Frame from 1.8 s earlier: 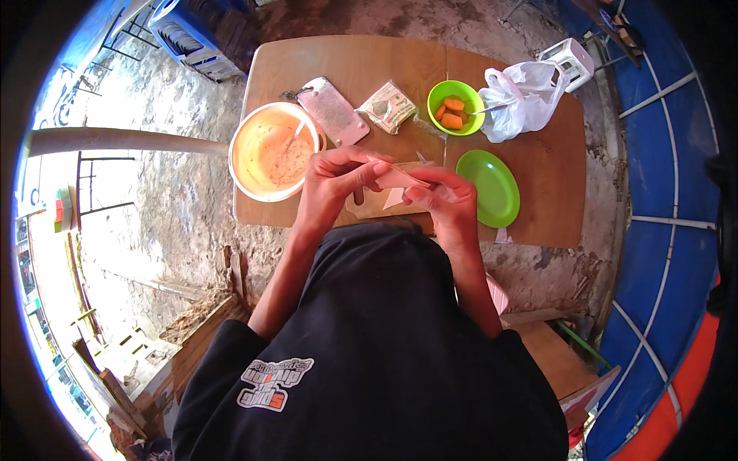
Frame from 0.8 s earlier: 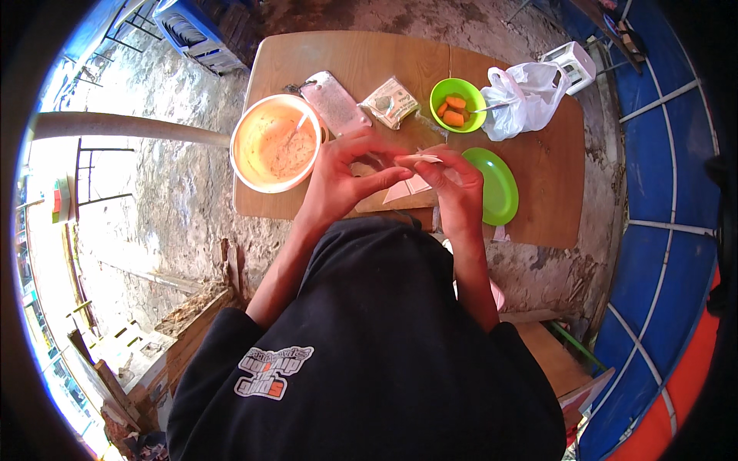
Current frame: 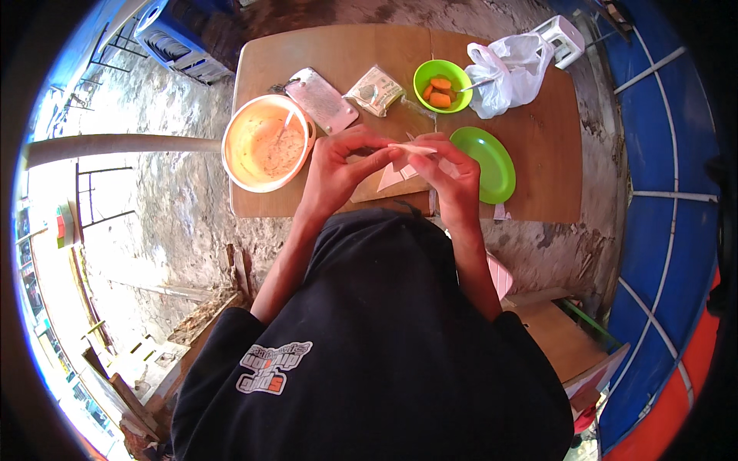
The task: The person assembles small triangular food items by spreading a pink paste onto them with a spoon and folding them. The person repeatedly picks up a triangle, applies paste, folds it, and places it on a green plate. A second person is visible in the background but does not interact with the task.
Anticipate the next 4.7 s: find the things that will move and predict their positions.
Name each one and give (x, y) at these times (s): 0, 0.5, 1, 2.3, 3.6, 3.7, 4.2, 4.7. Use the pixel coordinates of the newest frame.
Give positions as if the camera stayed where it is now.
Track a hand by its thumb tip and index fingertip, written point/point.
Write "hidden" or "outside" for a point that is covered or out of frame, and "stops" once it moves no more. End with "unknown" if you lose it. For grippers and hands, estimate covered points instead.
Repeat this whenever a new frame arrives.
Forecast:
folded triangular pastry: (412, 150) (469, 161) (488, 169) (489, 142) (476, 140) stops
left hand: (394, 155)/(394, 148) (449, 171)/(448, 162) (468, 179)/(465, 165) (367, 176)/(358, 154) (439, 149)/(436, 140) (449, 156)/(440, 142) (410, 107)/(408, 86) (390, 111)/(417, 117)
right hand: (416, 157)/(414, 146) (474, 162)/(469, 154) (490, 167)/(484, 159) (489, 143)/(490, 139) (446, 133)/(441, 123) (456, 119)/(450, 112) (419, 122)/(397, 116) (428, 96)/(420, 86)

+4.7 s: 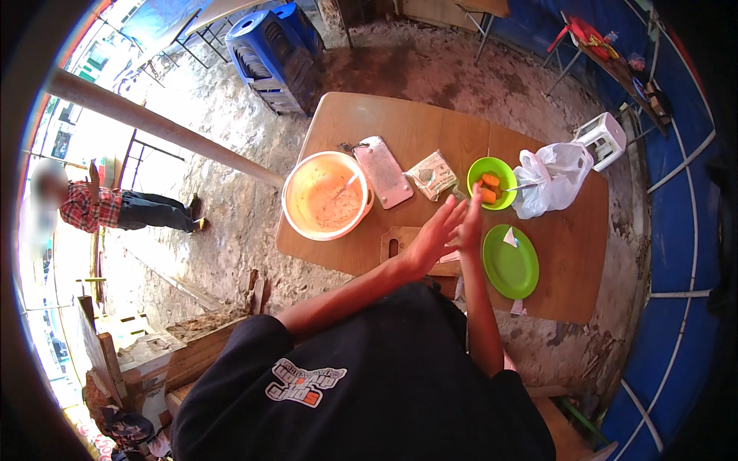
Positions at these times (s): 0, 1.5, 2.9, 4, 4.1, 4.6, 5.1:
dark-screened smartphone: (93, 181) (93, 181) (93, 181) hidden hidden (161, 215) (215, 247)
left hand: (445, 203)/(465, 211) (373, 226)/(380, 251) (389, 242)/(386, 248) (194, 214)/(216, 206) (162, 219)/(179, 206) (155, 220)/(158, 218) (202, 256)/(205, 250)
right hand: (479, 194)/(473, 181) (437, 239)/(402, 247) (466, 283)/(474, 271) (463, 285)/(479, 272) (459, 290)/(480, 281) (448, 305)/(469, 301) (458, 303)/(477, 299)

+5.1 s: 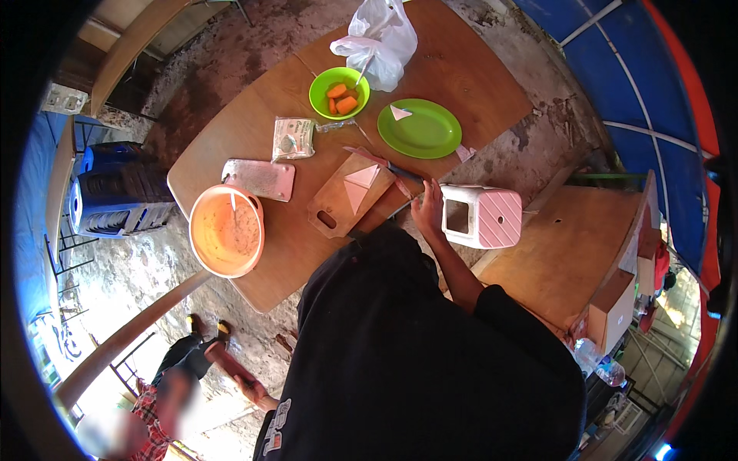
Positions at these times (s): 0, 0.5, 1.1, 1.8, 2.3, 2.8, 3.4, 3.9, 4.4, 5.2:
dark-screened smartphone: (231, 364) (289, 305) (293, 270) (293, 264) (285, 264) (282, 257) stops
wooden cutting board: (352, 195) (352, 195) (352, 195) (352, 195) (354, 178) (358, 169) stops
left hand: (233, 378)/(231, 372) (274, 309)/(273, 300) (283, 261)/(272, 248) (289, 254)/(279, 255) (326, 213)/(328, 221) (299, 249)/(269, 264) (293, 243)/(268, 260) (273, 255)/(271, 261) (271, 257)/(271, 264) (275, 268)/(270, 264)
right hand: (417, 199)/(427, 181) (419, 188)/(423, 169) (415, 180)/(416, 165) (425, 165)/(431, 165) (429, 152)/(426, 156) (434, 147)/(428, 152) stops

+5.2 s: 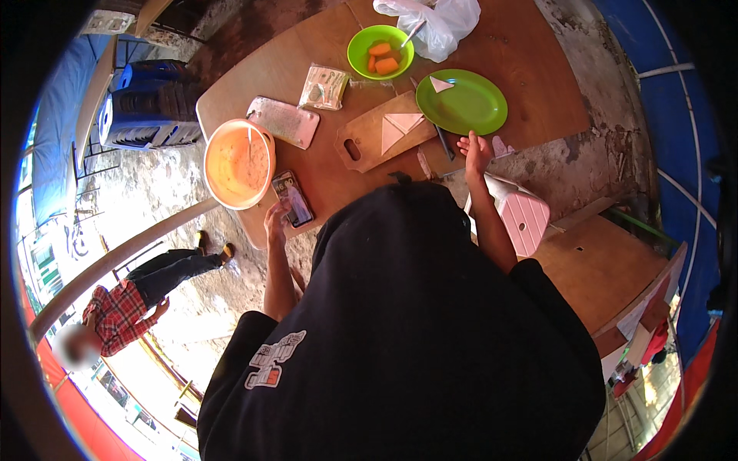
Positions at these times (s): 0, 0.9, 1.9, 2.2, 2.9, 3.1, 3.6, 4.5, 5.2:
dark-handled knife: (443, 138) (443, 138) (443, 138) (443, 138) (443, 138) (443, 138) (443, 138) (451, 137) (454, 120)
left hand: (283, 208)/(279, 203) (277, 207)/(279, 202) (283, 208)/(281, 202) (287, 206)/(280, 202) (280, 199)/(280, 202) (282, 201)/(282, 204) (272, 197)/(280, 204) (316, 179)/(311, 188) (381, 168)/(342, 136)

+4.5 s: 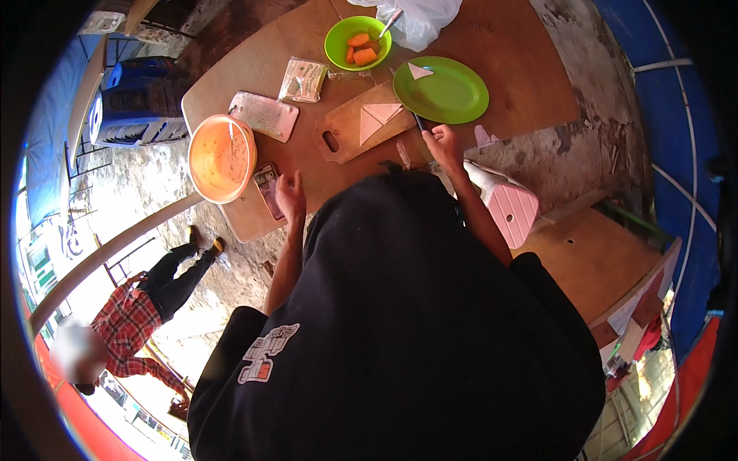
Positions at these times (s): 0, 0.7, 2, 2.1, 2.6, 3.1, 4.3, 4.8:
large bowl of pink paste: (221, 159) (221, 159) (296, 107) (375, 86) (539, 103) (540, 92) stops
dark-handled knife: (420, 124) (420, 123) (498, 138) (519, 137) (568, 148) (538, 152) (487, 177) (492, 170)
left hand: (297, 172)/(292, 181) (361, 159)/(321, 128) (268, 153)/(269, 145) (319, 125)/(320, 123) (514, 103)/(509, 99) (331, 146)/(332, 150) (276, 192)/(262, 195) (280, 204)/(262, 198)
right hand: (425, 132)/(435, 131) (421, 137)/(433, 135) (480, 155)/(479, 172) (501, 146)/(491, 156) (550, 140)/(549, 139) (552, 154)/(534, 148) (502, 172)/(486, 168) (509, 163)/(492, 158)

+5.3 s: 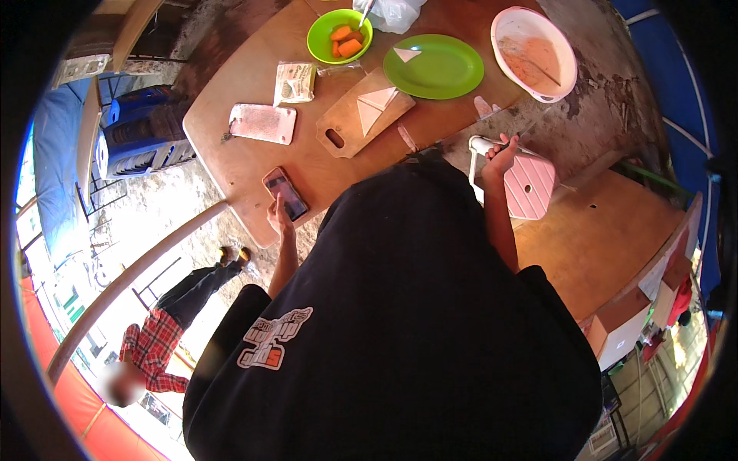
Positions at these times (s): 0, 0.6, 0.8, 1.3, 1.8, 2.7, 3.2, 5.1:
dark-handled knife: (505, 145) (534, 122) (537, 114) (537, 112) (536, 113) (529, 121) (543, 129) (402, 104)
left hand: (283, 194)/(277, 202) (295, 191)/(274, 215) (287, 194)/(274, 215) (290, 219)/(279, 215) (288, 221)/(281, 215) (276, 204)/(279, 208) (285, 192)/(271, 212) (364, 117)/(357, 113)
right hand: (518, 138)/(500, 136) (531, 117)/(520, 119) (536, 109)/(523, 111) (538, 108)/(525, 110) (538, 109)/(525, 112) (528, 119)/(515, 120) (541, 122)/(530, 125) (414, 118)/(420, 112)

